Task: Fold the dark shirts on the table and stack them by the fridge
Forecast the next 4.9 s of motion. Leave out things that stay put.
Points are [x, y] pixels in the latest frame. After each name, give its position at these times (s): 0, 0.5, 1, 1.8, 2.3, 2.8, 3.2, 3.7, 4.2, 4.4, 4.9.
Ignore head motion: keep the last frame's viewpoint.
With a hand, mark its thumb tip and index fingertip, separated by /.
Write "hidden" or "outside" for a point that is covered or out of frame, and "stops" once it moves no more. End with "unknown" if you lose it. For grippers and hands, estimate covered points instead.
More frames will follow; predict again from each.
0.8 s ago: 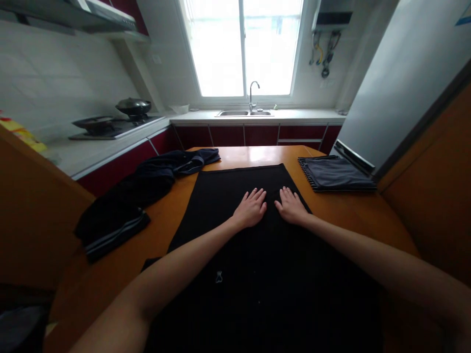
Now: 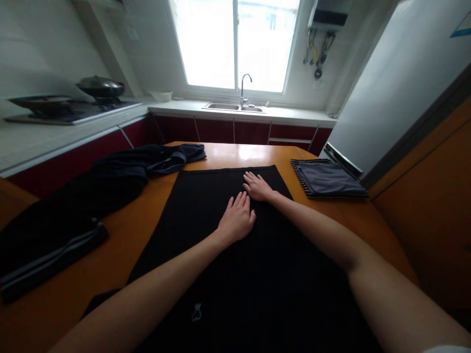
black polo shirt: [239, 270] [239, 270] [239, 270] [239, 270] [239, 270] [252, 273] [252, 282] [254, 274] [253, 284] [254, 275] [253, 273]
left hand: [255, 212]/[252, 197] [246, 193]/[243, 183] [233, 203]/[229, 188] outside/[222, 299] outside/[69, 343] outside outside outside outside outside/[115, 346] [157, 277]/[153, 278]
right hand: [246, 181]/[247, 172] [247, 183]/[247, 175] [250, 191]/[249, 180] [268, 305]/[258, 269] outside/[171, 314] outside/[136, 328] [161, 310]/[150, 305] [169, 299]/[172, 270] [172, 294]/[169, 266] [170, 293]/[169, 265] [175, 288]/[168, 266]

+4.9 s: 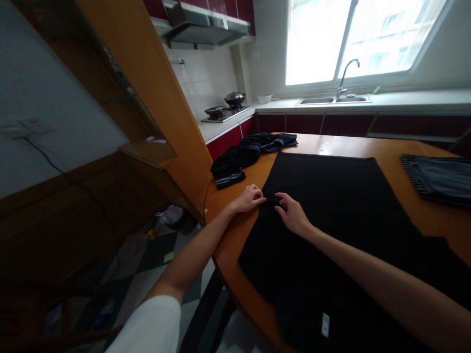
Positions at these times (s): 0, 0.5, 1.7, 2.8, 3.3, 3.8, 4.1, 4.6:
left hand: [266, 200]/[263, 201] [268, 207]/[275, 199] [262, 210]/[268, 195] [259, 285]/[268, 249] [236, 259]/[251, 252] [277, 263]/[285, 237] [273, 279]/[283, 249] [271, 280]/[282, 252]
right hand: [277, 207]/[274, 195] [283, 205]/[277, 196] [274, 215]/[270, 200] [262, 223]/[253, 208] [265, 217]/[256, 203] [274, 210]/[264, 196] [272, 206]/[267, 192] [270, 210]/[264, 197]

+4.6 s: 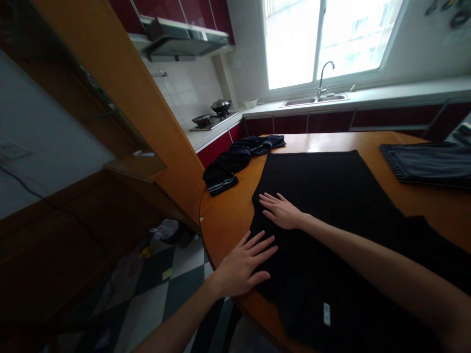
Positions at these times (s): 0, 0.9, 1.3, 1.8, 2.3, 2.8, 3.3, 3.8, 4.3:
black polo shirt: [322, 221] [322, 221] [322, 221] [315, 215] [319, 214] [318, 213] [320, 211] [319, 212] [317, 215]
left hand: [272, 279]/[280, 249] [279, 219]/[276, 199] [304, 215]/[302, 194] [392, 270]/[404, 245] [386, 242]/[393, 234] [377, 233]/[382, 224] [370, 237]/[385, 214] [363, 233]/[378, 213] [397, 273]/[407, 250]
right hand: [264, 210]/[258, 198] [281, 183]/[275, 180] [394, 193]/[386, 187] [464, 262]/[469, 257] [468, 241]/[468, 242] [432, 249]/[419, 246] [445, 309]/[443, 289] [460, 305]/[447, 284] [383, 206]/[376, 203]

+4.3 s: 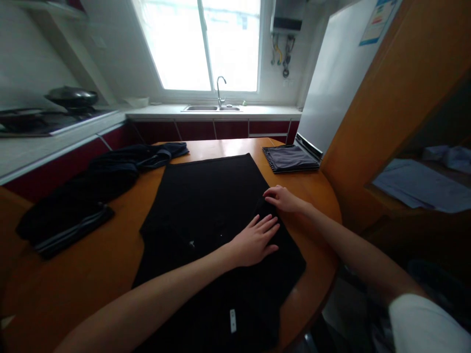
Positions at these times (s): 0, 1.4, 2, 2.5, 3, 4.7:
left hand: [279, 248]/[281, 226] [270, 227]/[266, 210] [261, 214]/[258, 203] [160, 203]/[164, 195] stops
right hand: [267, 198]/[264, 197] [271, 191]/[266, 178] [263, 199]/[259, 190] [285, 179]/[282, 175] [281, 183]/[277, 175] [309, 260]/[309, 260]

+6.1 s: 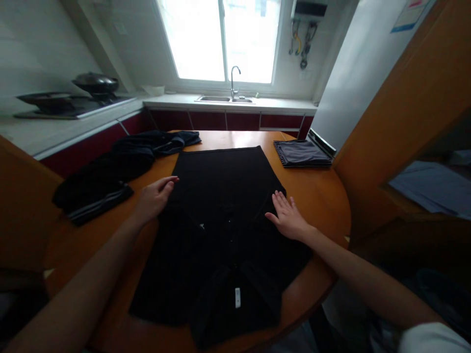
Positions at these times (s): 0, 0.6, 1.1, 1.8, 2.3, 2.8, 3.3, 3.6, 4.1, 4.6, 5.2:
left hand: [174, 182]/[178, 178] [176, 183]/[181, 178] [173, 181]/[179, 177] [189, 202]/[191, 190] [192, 219]/[185, 201] [190, 217]/[188, 201] [193, 231]/[196, 208] [198, 264]/[204, 234] [191, 297]/[204, 260] [179, 344]/[197, 298] [196, 342]/[210, 324]
right hand: [266, 211]/[272, 193] [273, 221]/[279, 200] [272, 200]/[278, 185] [268, 193]/[271, 180] [268, 194]/[270, 182] [269, 194]/[270, 181] [266, 205]/[263, 189] [266, 227]/[262, 206] [274, 241]/[269, 219] [287, 281]/[271, 255] [283, 305]/[266, 294]

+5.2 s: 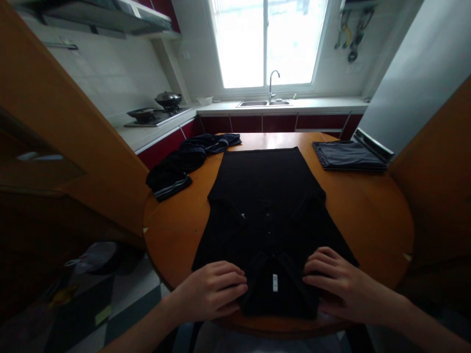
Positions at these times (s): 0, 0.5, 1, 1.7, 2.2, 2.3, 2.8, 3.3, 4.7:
black polo shirt: [267, 206] [267, 206] [266, 197] [266, 197] [265, 197] [265, 196] [265, 186] [264, 183] [264, 179]
left hand: [241, 304]/[253, 294] [238, 271]/[245, 272] [246, 203]/[241, 209] [214, 221]/[211, 225] [217, 228]/[211, 228] [218, 228]/[216, 225] [218, 191]/[217, 187] [227, 187]/[224, 184] [216, 182]/[212, 183]
right hand: [320, 301]/[303, 285] [318, 269]/[307, 269] [290, 203]/[295, 207] [322, 213]/[326, 217] [320, 219]/[326, 221] [319, 218]/[324, 220] [316, 180]/[318, 183] [303, 180]/[306, 181] [313, 175]/[315, 181]

